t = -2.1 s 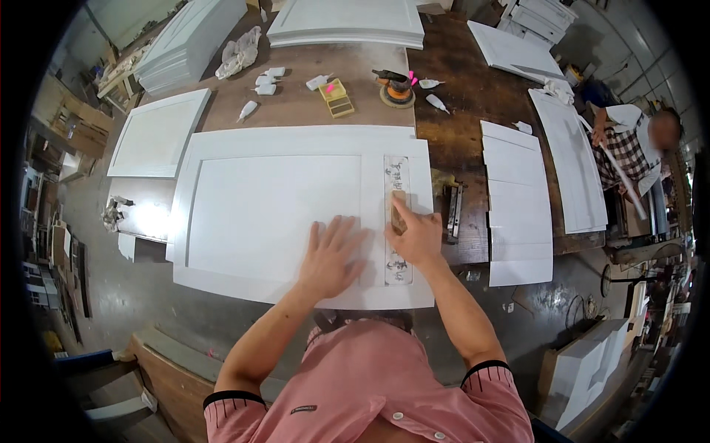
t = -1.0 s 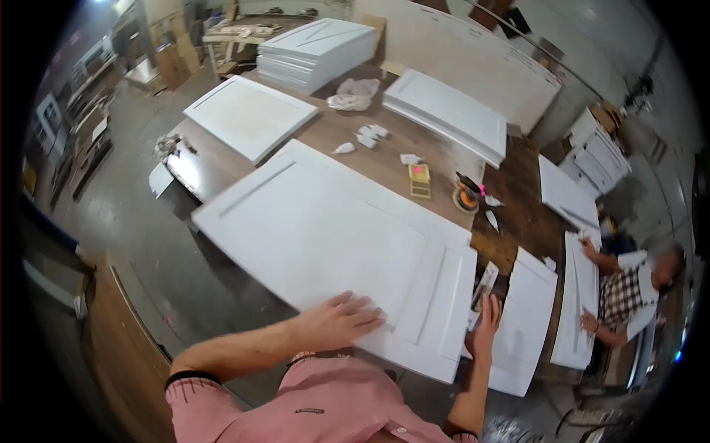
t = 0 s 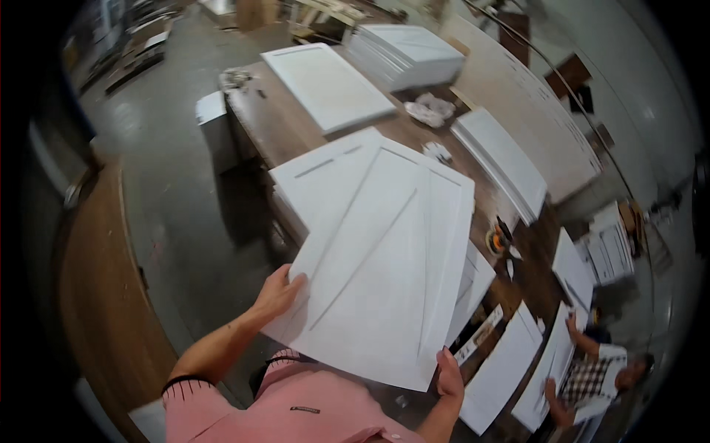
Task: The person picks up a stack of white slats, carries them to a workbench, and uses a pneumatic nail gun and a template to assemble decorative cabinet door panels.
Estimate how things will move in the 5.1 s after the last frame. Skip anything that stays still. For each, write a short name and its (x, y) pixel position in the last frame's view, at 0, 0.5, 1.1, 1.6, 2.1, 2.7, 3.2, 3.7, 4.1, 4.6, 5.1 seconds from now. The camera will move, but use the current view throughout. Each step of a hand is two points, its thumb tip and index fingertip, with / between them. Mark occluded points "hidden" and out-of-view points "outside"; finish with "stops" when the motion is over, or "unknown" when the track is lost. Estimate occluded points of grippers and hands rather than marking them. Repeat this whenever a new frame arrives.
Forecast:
white cabinet door panel: (377, 264) (272, 312) (202, 429) (189, 431) (170, 426) (170, 422) (170, 422) (170, 422) hidden hidden hidden
white cabinet door panel: (331, 183) (331, 183) (331, 183) (331, 183) (331, 183) (331, 183) (331, 183) (331, 183) (331, 183) (398, 244) (382, 262)
left hand: (304, 276)/(301, 272) (241, 391)/(238, 379) outside outside outside outside unknown
right hand: (444, 351)/(435, 344) (382, 347)/(390, 329) (209, 399)/(215, 395) (169, 399)/(172, 394) (154, 397)/(155, 389) (255, 377)/(257, 373) (306, 405)/(312, 401) (341, 381)/(342, 378) (340, 375)/(343, 363) (440, 342)/(460, 342) (439, 374)/(450, 369)

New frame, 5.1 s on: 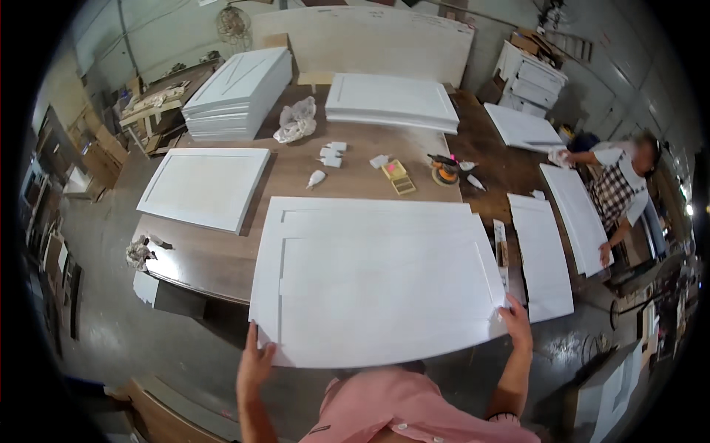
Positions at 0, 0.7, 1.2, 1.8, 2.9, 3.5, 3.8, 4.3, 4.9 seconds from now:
clear template with wooden handle: (503, 255) (501, 255) (500, 254) (472, 273) (479, 262) stops
white cabinet door panel: (377, 288) (390, 237) (380, 276) stops
short white slat: (551, 309) (551, 309) (551, 309) (551, 309) (541, 308) (550, 306) (510, 284) (459, 269) (456, 267)
left hand: (272, 345)/(253, 323) (242, 231)/(242, 234) (321, 277)/(325, 275) (439, 311)/(435, 312) (527, 301)/(519, 292) (544, 321)/(540, 324) (500, 326)/(493, 306) (465, 282)/(446, 273) (455, 277)/(439, 262)
right hand: (500, 311)/(504, 298) (504, 237)/(501, 237) (500, 256)/(506, 247) (467, 277)/(473, 261) (563, 294)/(565, 296) (574, 260)/(564, 252) (526, 243)/(497, 241) (469, 265)/(473, 248) (471, 266)/(475, 248)

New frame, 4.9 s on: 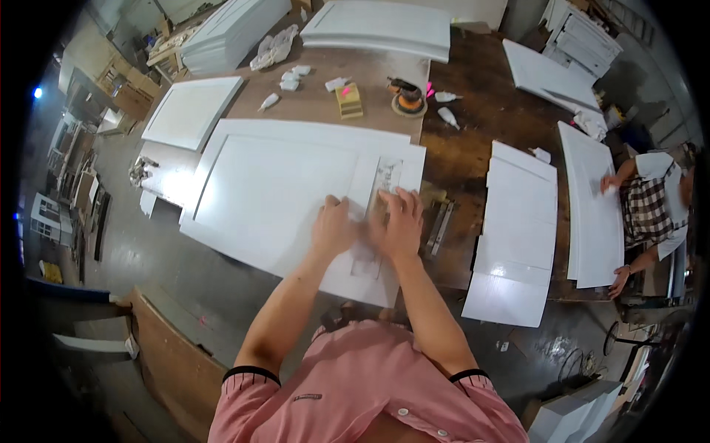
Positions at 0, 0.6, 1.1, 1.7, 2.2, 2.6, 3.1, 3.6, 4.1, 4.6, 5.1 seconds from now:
short white slat: (354, 210) (357, 209) (357, 211) (366, 214) stops
yellow and black pneumatic nail gun: (437, 219) (437, 219) (437, 219) (447, 220) (466, 203) (397, 170) (395, 170) (391, 225) (365, 267) (444, 244) (432, 215)
left hand: (358, 223)/(346, 200) (359, 224)/(362, 202) (360, 211)/(378, 170) (361, 206)/(360, 160) (362, 207)/(362, 164) (362, 205)/(362, 159) (362, 206)/(361, 159) (347, 249)/(349, 211) (340, 265)/(344, 220) (342, 263)/(345, 224) (340, 260)/(348, 229)
right hand: (375, 214)/(385, 194) (375, 219)/(385, 194) (376, 222)/(385, 197) (433, 212)/(449, 194) (475, 175)/(479, 163) (384, 158)/(386, 145) (378, 158)/(384, 167) (384, 233)/(388, 196) (352, 287)/(354, 245) (440, 227)/(457, 203) (380, 227)/(395, 201)

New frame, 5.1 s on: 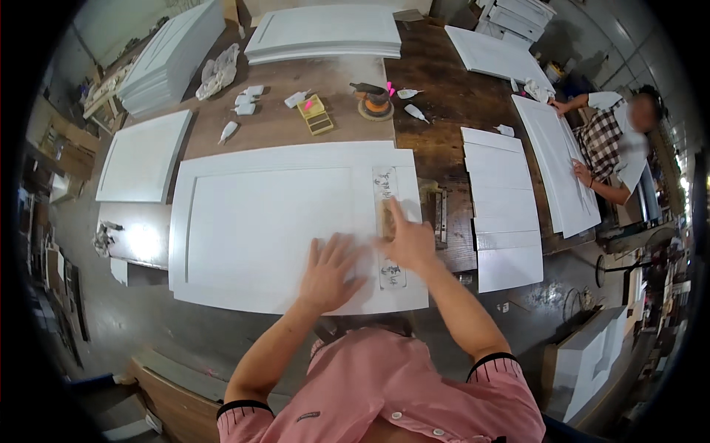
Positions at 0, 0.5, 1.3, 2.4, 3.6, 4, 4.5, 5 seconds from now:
clear template with wooden handle: (388, 221) (447, 183) hidden hidden hidden hidden (435, 217) (435, 217)
white cabinet door panel: (294, 235) (294, 235) (278, 153) (270, 381) outside outside outside hidden
white cabinet door panel: hidden hidden (235, 255) (235, 255) (235, 255) (235, 255) (235, 255) (258, 231)
left hand: (363, 279)/(362, 247) (363, 280)/(360, 247) (205, 184)/(170, 159) outside/(325, 436) outside outside (306, 425)/(295, 421) (251, 297)/(231, 271)
right hand: (387, 235)/(393, 206) (437, 192)/(450, 167) (442, 237)/(442, 202) (326, 373)/(318, 364) outside (321, 410)/(318, 405) (327, 343)/(325, 336) (395, 272)/(413, 252)

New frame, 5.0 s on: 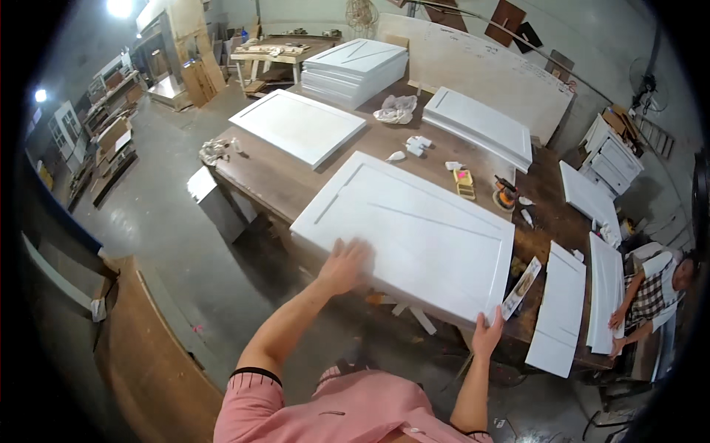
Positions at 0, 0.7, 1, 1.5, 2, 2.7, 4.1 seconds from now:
clear template with wooden handle: (521, 287) (521, 287) (521, 287) (527, 285) (491, 290) (521, 274) (506, 274)
white cabinet door panel: (410, 233) (449, 188) (441, 209) (444, 255) stops
short white slat: (549, 363) (549, 363) (549, 363) (549, 363) (549, 363) (543, 366) (474, 281)
left hand: (365, 278)/(370, 247) (346, 124)/(297, 103) (335, 161)/(330, 166) (390, 242)/(391, 225) (442, 302)/(451, 284) (516, 342)/(526, 329) (483, 289)/(472, 275)
right hand: (481, 316)/(499, 307) (553, 266)/(547, 258) (520, 264)/(523, 265) (522, 288)/(533, 286) (478, 303)/(491, 286) (567, 347)/(573, 349) (499, 274)/(508, 262)

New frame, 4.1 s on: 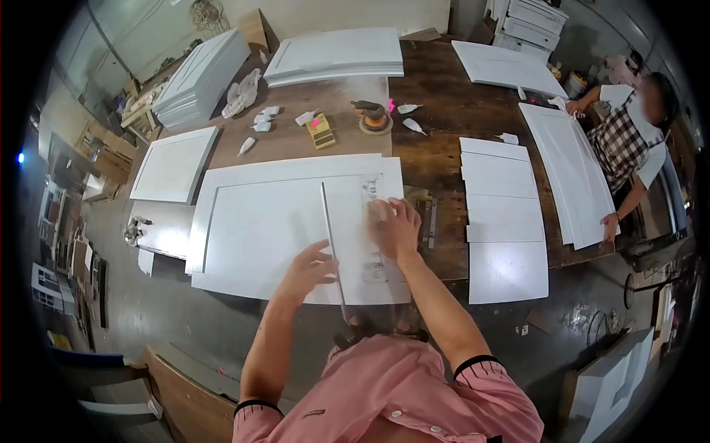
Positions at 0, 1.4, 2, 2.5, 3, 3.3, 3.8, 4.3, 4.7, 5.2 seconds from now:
short white slat: (333, 249) (355, 226) (356, 223) (356, 223) (351, 220) (342, 219) (355, 224) stops
yellow and black pneumatic nail gun: (423, 216) (423, 216) (423, 216) (423, 216) (423, 216) (423, 216) (423, 216) (425, 212) (434, 202) (398, 173)
left hand: (335, 260)/(330, 243) (364, 242)/(357, 220) (348, 246)/(359, 207) (352, 248)/(366, 204) (351, 244)/(363, 202) (344, 246)/(353, 202) (354, 247)/(366, 205) (352, 238)/(351, 191) (352, 235)/(347, 191) (358, 231)/(352, 189)
right hand: (373, 222)/(380, 203) (373, 226)/(381, 204) (374, 225)/(384, 203) (377, 227)/(386, 202) (249, 264)/(255, 248) (210, 277)/(210, 259) (221, 280)/(228, 253) (417, 214)/(425, 206) (432, 208)/(435, 183) (393, 162)/(394, 160)

